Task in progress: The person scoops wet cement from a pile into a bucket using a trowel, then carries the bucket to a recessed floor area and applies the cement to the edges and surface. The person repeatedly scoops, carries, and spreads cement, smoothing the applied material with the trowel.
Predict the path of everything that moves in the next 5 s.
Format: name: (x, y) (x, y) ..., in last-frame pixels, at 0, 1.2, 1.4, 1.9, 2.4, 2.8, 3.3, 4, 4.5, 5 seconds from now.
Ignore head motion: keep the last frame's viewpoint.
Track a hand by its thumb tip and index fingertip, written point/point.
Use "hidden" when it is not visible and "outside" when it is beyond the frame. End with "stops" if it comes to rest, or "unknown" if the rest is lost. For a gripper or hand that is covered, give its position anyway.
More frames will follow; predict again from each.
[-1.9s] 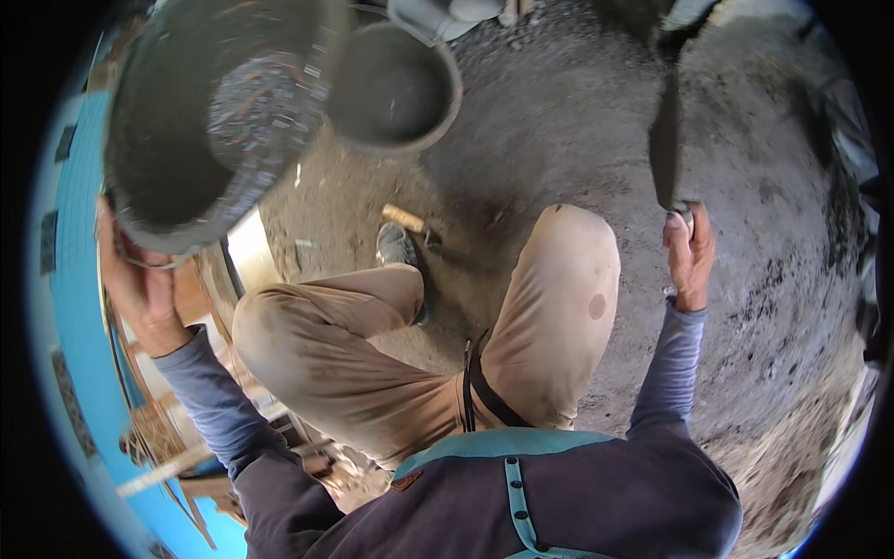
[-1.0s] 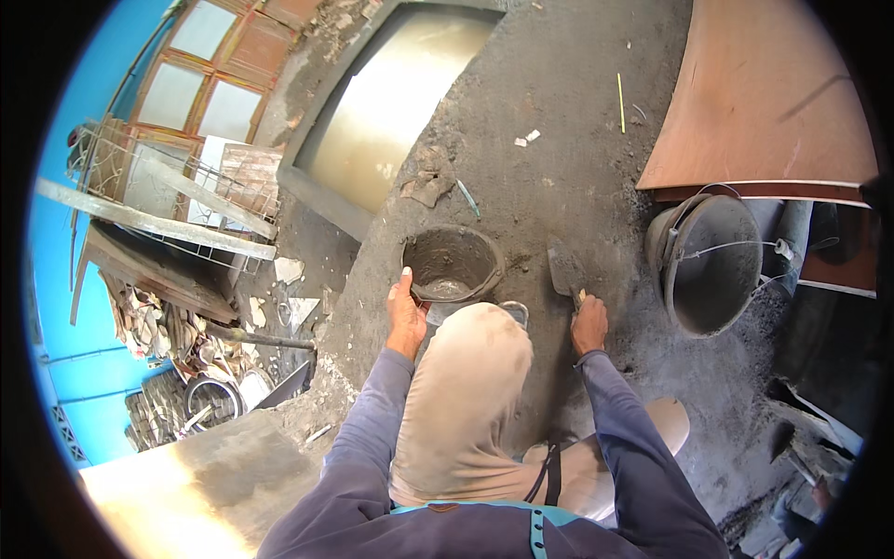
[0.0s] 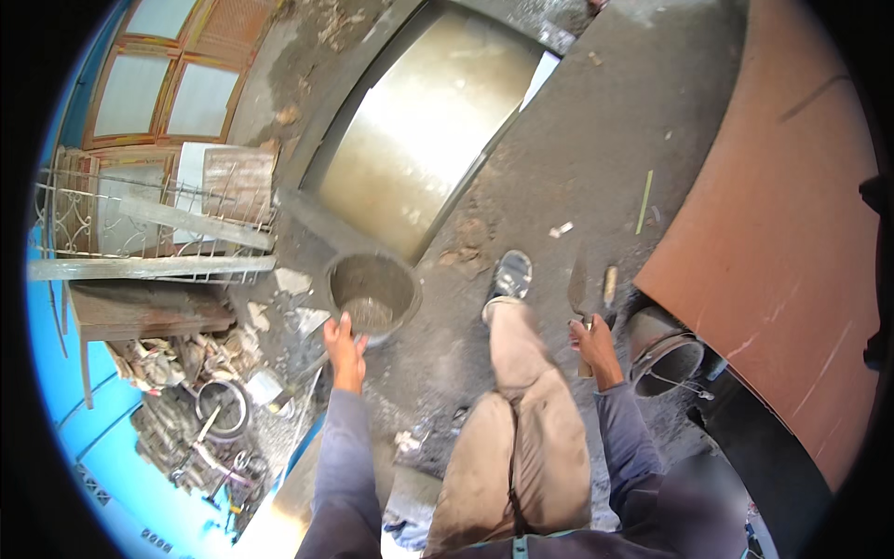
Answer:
cement-coated black bucket: (373, 296) (387, 200) (422, 208) (488, 204) (484, 191) (488, 191) (499, 201) (497, 201) (500, 204) (497, 194)
wooden-handled pointed trowel: (580, 293) (419, 203) (450, 180) (516, 199) (537, 210) (511, 176) (523, 185) (533, 223) (530, 213) (508, 215)
left hand: (344, 315)/(338, 315) (355, 217)/(358, 215) (396, 219)/(391, 224) (458, 194)/(460, 197) (446, 167)/(453, 172) (457, 157)/(461, 163) (479, 161)/(480, 169) (471, 164)/(473, 172) (475, 167)/(476, 175) (463, 162)/(467, 170)
right hand: (571, 323)/(578, 325) (455, 236)/(452, 215) (471, 199)/(478, 190) (532, 212)/(540, 210) (581, 234)/(559, 214) (554, 192)/(536, 177) (543, 208)/(547, 200) (548, 234)/(563, 243) (547, 229)/(554, 233) (529, 231)/(538, 236)

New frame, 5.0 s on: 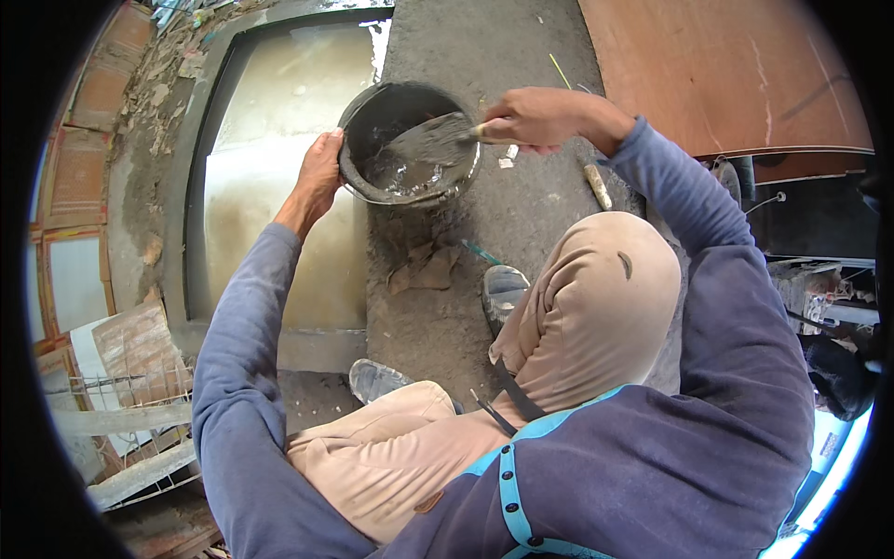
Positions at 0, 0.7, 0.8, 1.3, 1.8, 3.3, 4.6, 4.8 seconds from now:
cement-coated black bucket: (408, 145) (408, 147) (410, 146) (398, 144) (403, 140) (426, 125) (412, 117) (405, 111)
wooden-handled pointed trowel: (440, 138) (429, 134) (423, 123) (392, 130) (498, 118) (458, 100) (428, 90) (430, 119)
left hand: (340, 129)/(351, 139) (339, 131)/(353, 140) (342, 128)/(355, 138) (328, 158)/(324, 148) (333, 105)/(343, 94) (395, 140)/(378, 144) (362, 121)/(359, 127) (345, 112)/(353, 120)
right hand: (486, 133)/(499, 144) (476, 146)/(473, 139) (457, 137)/(462, 135) (434, 140)/(434, 139) (565, 133)/(556, 128) (494, 76)/(483, 64) (459, 93)/(460, 87) (464, 103)/(463, 100)

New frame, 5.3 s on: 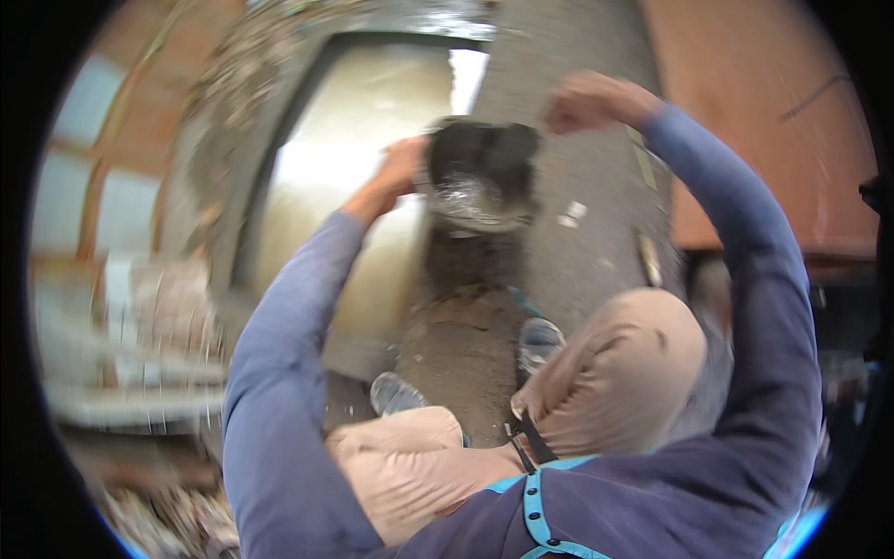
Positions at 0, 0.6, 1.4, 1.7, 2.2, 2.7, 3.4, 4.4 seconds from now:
cement-coated black bucket: (475, 176) (461, 189) (370, 231) (281, 300) (121, 331) hidden hidden outside
wooden-handled pointed trowel: (517, 143) (480, 160) (390, 265) (210, 255) hidden hidden hidden outside
left hand: (435, 150)/(441, 159) (406, 155)/(409, 162) (262, 285)/(304, 292) (185, 355)/(238, 360) (107, 397)/(152, 391) unknown
right hand: (560, 125)/(556, 120) (519, 148)/(506, 140) (505, 245)/(521, 239) (282, 181)/(270, 181) unknown

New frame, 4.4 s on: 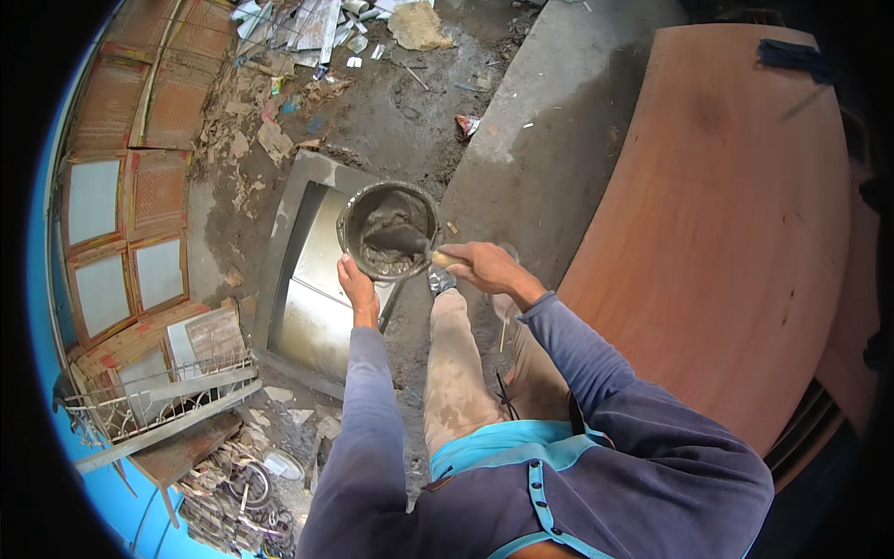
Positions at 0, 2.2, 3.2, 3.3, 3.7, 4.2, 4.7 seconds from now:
cement-coated black bucket: (390, 231) (409, 204) (369, 227) (373, 226) (418, 209) (428, 215) (431, 210)
wooden-handled pointed trowel: (405, 243) (477, 170) (418, 188) (410, 191) (406, 174) (420, 186) (427, 197)
left hand: (344, 255)/(355, 250) (389, 230)/(394, 233) (337, 251)/(345, 247) (341, 249)/(349, 245) (384, 230)/(393, 231) (396, 237)/(404, 238) (400, 223)/(404, 226)
right hand: (453, 269)/(445, 248) (497, 190)/(496, 194) (452, 209)/(454, 204) (448, 206)/(446, 199) (429, 176)/(434, 170) (439, 198)/(447, 197) (451, 190)/(438, 188)

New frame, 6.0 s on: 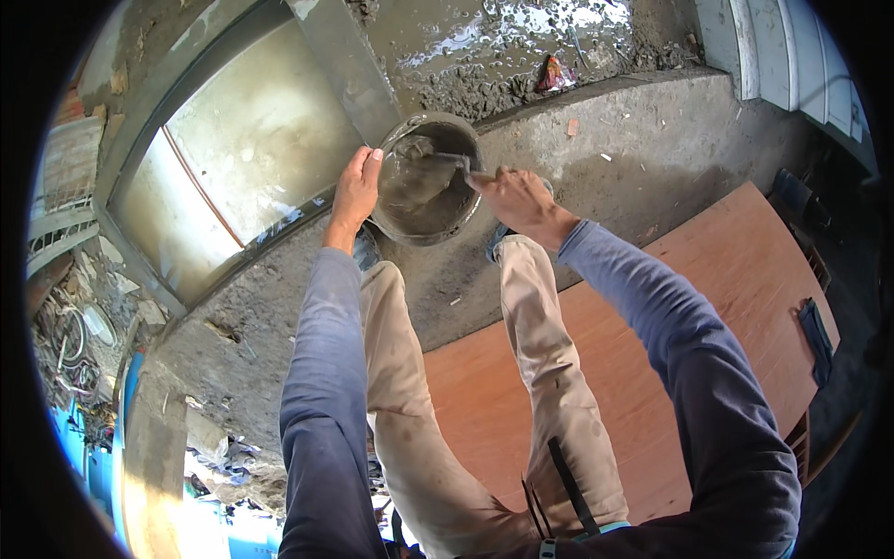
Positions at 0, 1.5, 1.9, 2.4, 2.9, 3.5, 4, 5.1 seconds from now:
cement-coated black bucket: (425, 179) (447, 121) (450, 118) (408, 203) (419, 235) (419, 235) (417, 235) (247, 146)
wooden-handled pointed trowel: (440, 164) (552, 166) (573, 159) (495, 218) (430, 225) (437, 228) (422, 223) (422, 231)
left hand: (378, 149)/(375, 158) (465, 77)/(461, 92) (439, 114)/(430, 126) (407, 250)/(404, 253) (410, 301)/(406, 296) (375, 368)/(375, 366) (425, 279)/(439, 270) (272, 146)/(264, 144)
right hand: (493, 192)/(471, 175) (568, 217)/(569, 199) (591, 209)/(583, 214) (543, 248)/(541, 250) (501, 228)/(504, 229) (512, 254)/(519, 250) (461, 235)/(489, 217) (493, 295)/(487, 309)

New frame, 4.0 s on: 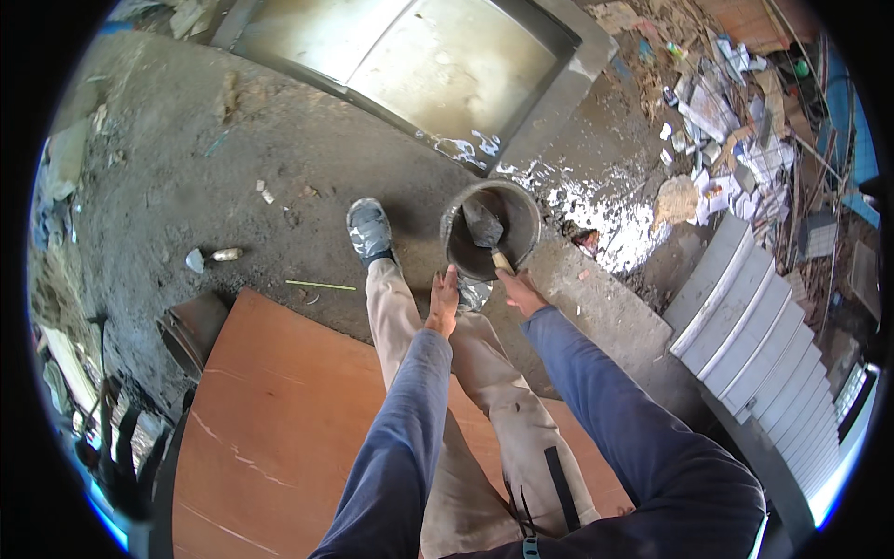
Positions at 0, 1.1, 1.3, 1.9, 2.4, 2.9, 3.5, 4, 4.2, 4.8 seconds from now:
cement-coated black bucket: (490, 231) (492, 63) (505, 96) (458, 77) (480, 78) (529, 123) (549, 159) (564, 179) (569, 176) (542, 142)
wooden-handled pointed trowel: (486, 229) (570, 225) (564, 233) (569, 221) (565, 225) (571, 234) (614, 168) (656, 183) (645, 180) (601, 152)
left hand: (450, 263)/(452, 269) (496, 84)/(491, 76) (489, 85)/(477, 86) (407, 96)/(401, 94) (411, 84)/(420, 96) (473, 97)/(470, 112) (518, 103)/(505, 114) (544, 116)/(526, 122) (566, 113)/(548, 119) (588, 111)/(571, 110)
right hand: (500, 262)/(512, 272) (568, 294)/(546, 304) (567, 299)/(549, 311) (573, 283)/(555, 297) (568, 277)/(552, 291) (567, 292)/(553, 300) (626, 202)/(625, 203) (670, 203)/(670, 199) (662, 203)/(658, 191) (615, 181)/(617, 163)

